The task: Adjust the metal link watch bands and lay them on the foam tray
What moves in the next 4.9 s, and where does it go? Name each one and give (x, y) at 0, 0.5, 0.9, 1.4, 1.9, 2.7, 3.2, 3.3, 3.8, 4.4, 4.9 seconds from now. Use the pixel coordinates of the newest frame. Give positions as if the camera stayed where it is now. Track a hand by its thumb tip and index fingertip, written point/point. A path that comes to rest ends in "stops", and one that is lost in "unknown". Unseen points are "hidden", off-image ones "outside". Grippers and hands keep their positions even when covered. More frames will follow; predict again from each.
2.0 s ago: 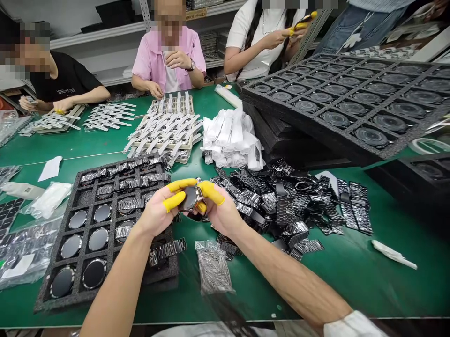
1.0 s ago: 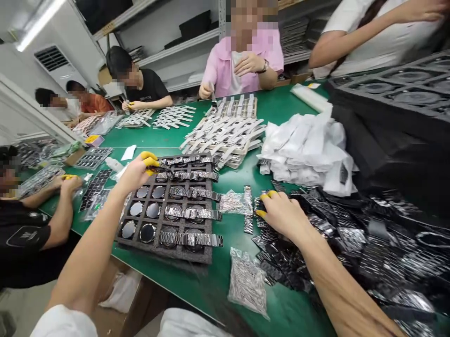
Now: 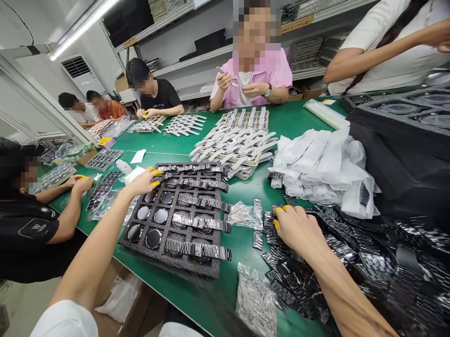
black metal link watch band: hidden hidden (303, 203) (254, 193) (241, 208) (245, 214) (244, 214) (243, 214) (243, 215) (242, 218) (280, 208)
left hand: (161, 182)/(165, 174) (169, 182)/(172, 179) (234, 197)/(238, 178) (262, 193)/(270, 193) (251, 181)/(250, 194) (261, 200)/(259, 209) (257, 200)/(256, 206) (258, 200)/(257, 206) (256, 200)/(257, 206) (252, 205)/(257, 211) (265, 203)/(263, 202)
right hand: (279, 216)/(275, 216) (283, 217)/(282, 221) (293, 199)/(288, 195) (278, 221)/(275, 214) (261, 278)/(263, 285) (266, 204)/(263, 200) (266, 204)/(260, 200) (265, 205)/(260, 200) (266, 205)/(259, 200) (260, 210)/(251, 203) (314, 199)/(299, 197)

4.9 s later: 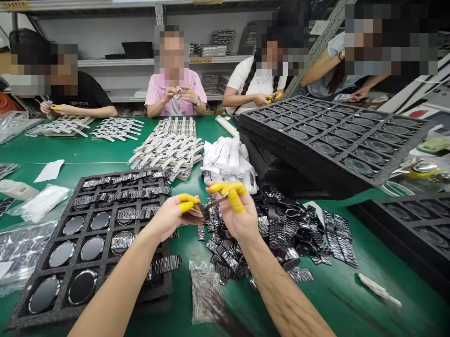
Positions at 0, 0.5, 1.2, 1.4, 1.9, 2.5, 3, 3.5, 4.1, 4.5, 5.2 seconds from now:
black round watch case: (101, 221) (98, 223) (116, 190) (162, 188) (187, 207) (188, 208) (189, 210) (170, 200) (169, 199) (168, 199) (186, 211)
black metal link watch band: (211, 205) (226, 202) (214, 211) (201, 232) (197, 221) (197, 234) (198, 235) (180, 205) (179, 215) (177, 216) (196, 207)
left hand: (200, 203)/(200, 203) (102, 220)/(108, 216) (124, 195)/(116, 189) (172, 186)/(163, 185) (176, 214)/(198, 198) (185, 215)/(201, 199) (192, 217)/(201, 202) (181, 199)/(170, 193) (186, 196)/(179, 199) (187, 197)/(181, 202) (196, 216)/(196, 198)
right hand: (229, 193)/(221, 193) (229, 187)/(224, 196) (213, 197)/(208, 207) (199, 205)/(193, 212) (189, 214)/(190, 227) (193, 206)/(194, 218) (193, 207)/(194, 219) (188, 215)/(189, 215) (208, 281)/(207, 288) (207, 266)/(208, 273) (203, 214)/(201, 212)

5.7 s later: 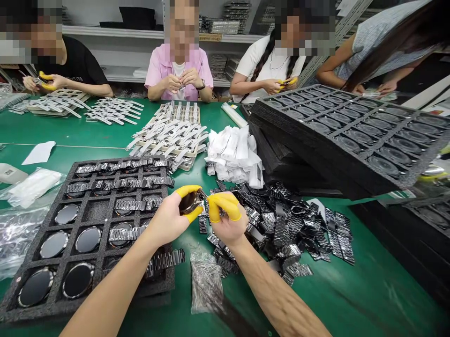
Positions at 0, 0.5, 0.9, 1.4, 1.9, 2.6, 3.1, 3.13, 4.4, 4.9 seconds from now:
black round watch case: (189, 202) (193, 207) (191, 201) (194, 201) (197, 205) (197, 205) (196, 205) (198, 207) (96, 214) (101, 213)
black metal link watch band: (202, 199) (208, 203) (198, 209) (199, 208) (202, 210) (205, 214) (208, 200) (210, 201) (114, 210) (122, 207)
left hand: (202, 209)/(202, 190) (211, 214)/(208, 205) (181, 203)/(199, 187) (178, 205)/(202, 189) (196, 211)/(210, 195) (192, 198)/(199, 192) (199, 201)/(197, 186) (203, 204)/(202, 192) (98, 218)/(105, 201) (114, 209)/(118, 197)
right hand: (211, 203)/(208, 203) (206, 203)/(203, 195) (201, 208)/(195, 216) (197, 208)/(194, 216) (199, 202)/(198, 211) (202, 204)/(199, 214) (208, 195)/(209, 185) (209, 196)/(209, 185) (212, 218)/(205, 208) (216, 215)/(205, 209)

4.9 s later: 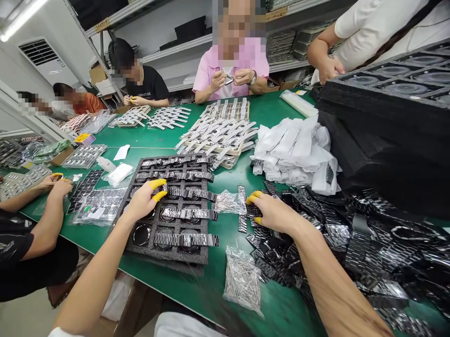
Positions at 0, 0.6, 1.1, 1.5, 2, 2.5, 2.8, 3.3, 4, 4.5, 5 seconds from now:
black metal link watch band: (171, 191) (162, 189) stops
black metal link watch band: hidden (255, 204) (263, 199) (228, 180) (230, 178) (231, 188) (230, 186) (238, 187) (236, 187) (239, 189) (242, 190)
left hand: (166, 192)/(169, 184) (243, 191)/(250, 182) (252, 208)/(257, 189) (243, 179)/(250, 186) (236, 173)/(246, 179) (235, 173)/(248, 184) (233, 171)/(243, 182) (251, 186)/(243, 191) (252, 188)/(247, 188) (253, 195)/(251, 192) (250, 195)/(256, 192)
right hand: (261, 215)/(248, 207) (253, 205)/(252, 206) (262, 200)/(259, 204) (246, 216)/(247, 218) (239, 246)/(233, 244) (260, 189)/(266, 192) (255, 184)/(256, 185) (252, 188)/(254, 185) (253, 188)/(255, 186) (252, 180)/(256, 187) (256, 184)/(248, 182)

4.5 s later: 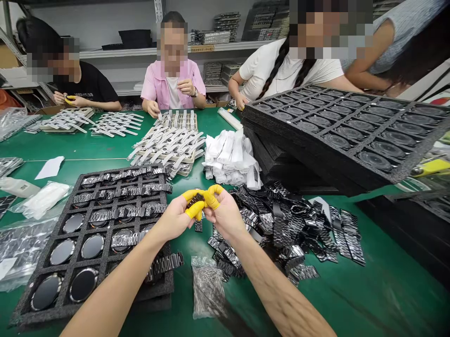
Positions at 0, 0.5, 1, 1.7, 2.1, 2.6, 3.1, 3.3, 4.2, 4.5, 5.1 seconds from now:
black round watch case: (73, 223) (73, 223) (73, 223) (73, 223) (73, 223) (73, 223) (73, 223) (71, 226) (201, 193) (200, 193) (201, 189)
black metal link watch band: (195, 201) (198, 203) (198, 205) (197, 212) (200, 214) (201, 226) (232, 205) (230, 201) (210, 212) (207, 206) (206, 201)
left hand: (208, 206)/(206, 202) (205, 208)/(210, 202) (209, 215)/(212, 206) (209, 221)/(213, 216) (214, 228)/(218, 217) (201, 247)/(215, 234) (77, 228)/(74, 231) (87, 226)/(70, 231) (189, 205)/(206, 188) (187, 204)/(208, 189) (201, 204)/(210, 190)
right hand: (205, 193)/(209, 196) (208, 196)/(202, 192) (207, 206)/(201, 189) (204, 218)/(199, 212) (205, 222)/(201, 201) (209, 223)/(205, 220) (237, 194)/(230, 196) (235, 192)/(227, 198) (197, 205)/(198, 215) (199, 202)/(202, 215) (204, 194)/(203, 208)

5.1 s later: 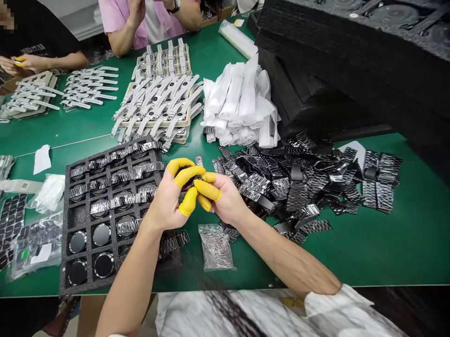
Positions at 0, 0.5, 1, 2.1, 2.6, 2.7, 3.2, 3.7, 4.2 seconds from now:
black round watch case: (190, 180) (191, 181) (174, 192) (171, 173) (171, 172) (173, 173) (179, 179) stops
black metal link watch band: (200, 187) (200, 187) (206, 208) (187, 194) (186, 193) (186, 194) (188, 194) (191, 169) (192, 166)
left hand: (195, 190)/(204, 170) (195, 194)/(205, 170) (190, 182)/(179, 172) (197, 171)/(193, 171) (195, 173)/(195, 171) (196, 174)/(195, 168) (199, 182)/(196, 173) (199, 183)/(193, 174) (191, 182)/(188, 161)
right hand: (196, 181)/(199, 193) (196, 183)/(199, 195) (197, 196)/(190, 191) (218, 237)/(219, 240) (218, 235)/(221, 239) (218, 233)/(222, 236) (219, 215)/(212, 215) (203, 208)/(208, 211) (211, 160)/(219, 162)

